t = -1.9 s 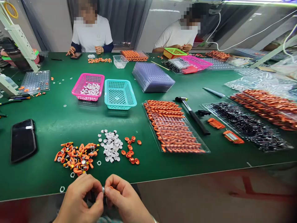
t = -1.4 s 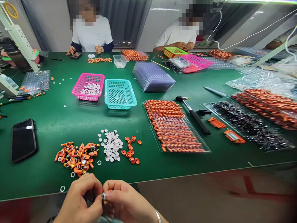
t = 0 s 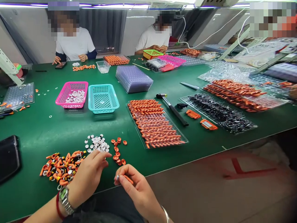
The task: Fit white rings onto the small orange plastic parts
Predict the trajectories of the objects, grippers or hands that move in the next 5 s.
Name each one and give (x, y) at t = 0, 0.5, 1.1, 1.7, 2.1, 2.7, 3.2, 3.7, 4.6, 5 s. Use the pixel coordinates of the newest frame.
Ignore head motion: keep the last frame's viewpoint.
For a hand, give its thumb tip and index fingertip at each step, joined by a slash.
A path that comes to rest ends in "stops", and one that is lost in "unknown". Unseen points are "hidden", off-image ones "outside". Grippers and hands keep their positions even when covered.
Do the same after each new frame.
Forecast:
orange plastic earbud body: (126, 180) (113, 197) (112, 192) (116, 186) (114, 187) (107, 193) (107, 193) (107, 195) (111, 196) (111, 201)
small orange oval cap: (104, 167) (94, 181) (94, 186) (92, 182) (91, 182) (90, 182) (90, 182) (90, 182) (94, 184) (93, 191)
left hand: (102, 161)/(112, 158) (93, 185)/(95, 181) (94, 187)/(99, 183) (93, 163)/(96, 165) (98, 187)/(103, 182) (96, 195)/(102, 190) (96, 198)/(96, 186) (96, 206)/(91, 197) (93, 187)/(99, 181) (94, 193)/(97, 188)
right hand: (120, 175)/(119, 181) (106, 193)/(106, 198) (104, 189)/(104, 196) (109, 183)/(111, 191) (106, 184)/(108, 193) (101, 191)/(102, 199) (100, 193)/(101, 198) (100, 197)/(102, 202) (105, 194)/(105, 199) (104, 202)/(104, 207)

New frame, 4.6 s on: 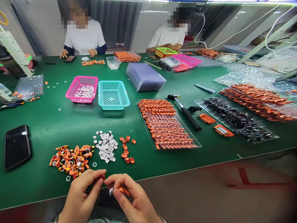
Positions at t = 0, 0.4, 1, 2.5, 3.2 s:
orange plastic earbud body: (121, 191) (120, 196) (117, 190) (113, 196) (115, 199)
small orange oval cap: (103, 177) (103, 184) (104, 188) (105, 200) hidden
left hand: (102, 180)/(108, 175) (102, 186)/(107, 181) (106, 191)/(107, 188) (108, 203)/(107, 198) (109, 206)/(112, 200)
right hand: (115, 188)/(114, 193) (114, 195)/(113, 200) (112, 187)/(111, 194) (109, 196)/(109, 199) (107, 206)/(108, 199)

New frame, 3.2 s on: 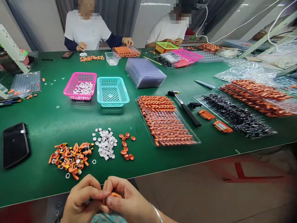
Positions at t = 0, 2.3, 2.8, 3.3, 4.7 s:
orange plastic earbud body: (114, 196) (105, 207) (105, 206) (105, 204) (110, 196)
small orange oval cap: hidden (106, 204) (106, 204) (106, 200) (115, 197)
right hand: (106, 203)/(108, 196) (107, 213)/(107, 199) (104, 214)/(105, 201) (108, 207)/(105, 195) (116, 192)/(113, 190)

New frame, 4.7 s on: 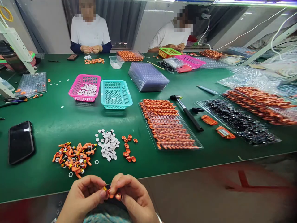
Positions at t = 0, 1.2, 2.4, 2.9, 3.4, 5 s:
orange plastic earbud body: (113, 195) (109, 196) (111, 200) (108, 194) (108, 191) (106, 193)
small orange oval cap: (118, 196) (111, 200) (112, 206) (111, 195) hidden (107, 194)
left hand: (109, 190)/(105, 187) (111, 197)/(106, 195) (112, 199)/(114, 190) (104, 192)/(109, 190) (99, 193)/(105, 190) (106, 194)/(105, 209)
right hand: (119, 192)/(117, 189) (109, 201)/(107, 192) (114, 197)/(110, 197) (111, 218)/(109, 193) (112, 193)/(106, 189) (110, 197)/(107, 193)

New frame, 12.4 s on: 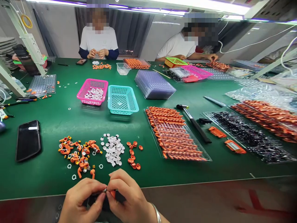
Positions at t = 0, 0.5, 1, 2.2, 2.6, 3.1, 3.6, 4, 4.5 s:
orange plastic earbud body: (112, 193) (112, 194) (110, 193) (116, 208) (116, 208) (118, 208) (132, 183) (135, 183) (137, 181)
left hand: (101, 193)/(108, 191) (102, 198)/(110, 196) (100, 190)/(105, 191) (110, 215)/(108, 220) (106, 210)/(106, 222) (99, 211)/(106, 216) (101, 180)/(109, 181) (116, 158)/(119, 159) (118, 160)/(121, 163)
right hand: (111, 191)/(110, 197) (110, 192)/(111, 196) (110, 191)/(107, 192) (107, 221)/(113, 216) (109, 219)/(112, 214) (111, 215)/(113, 213) (128, 181)/(128, 186) (131, 182)/(131, 185) (133, 179)/(133, 182)

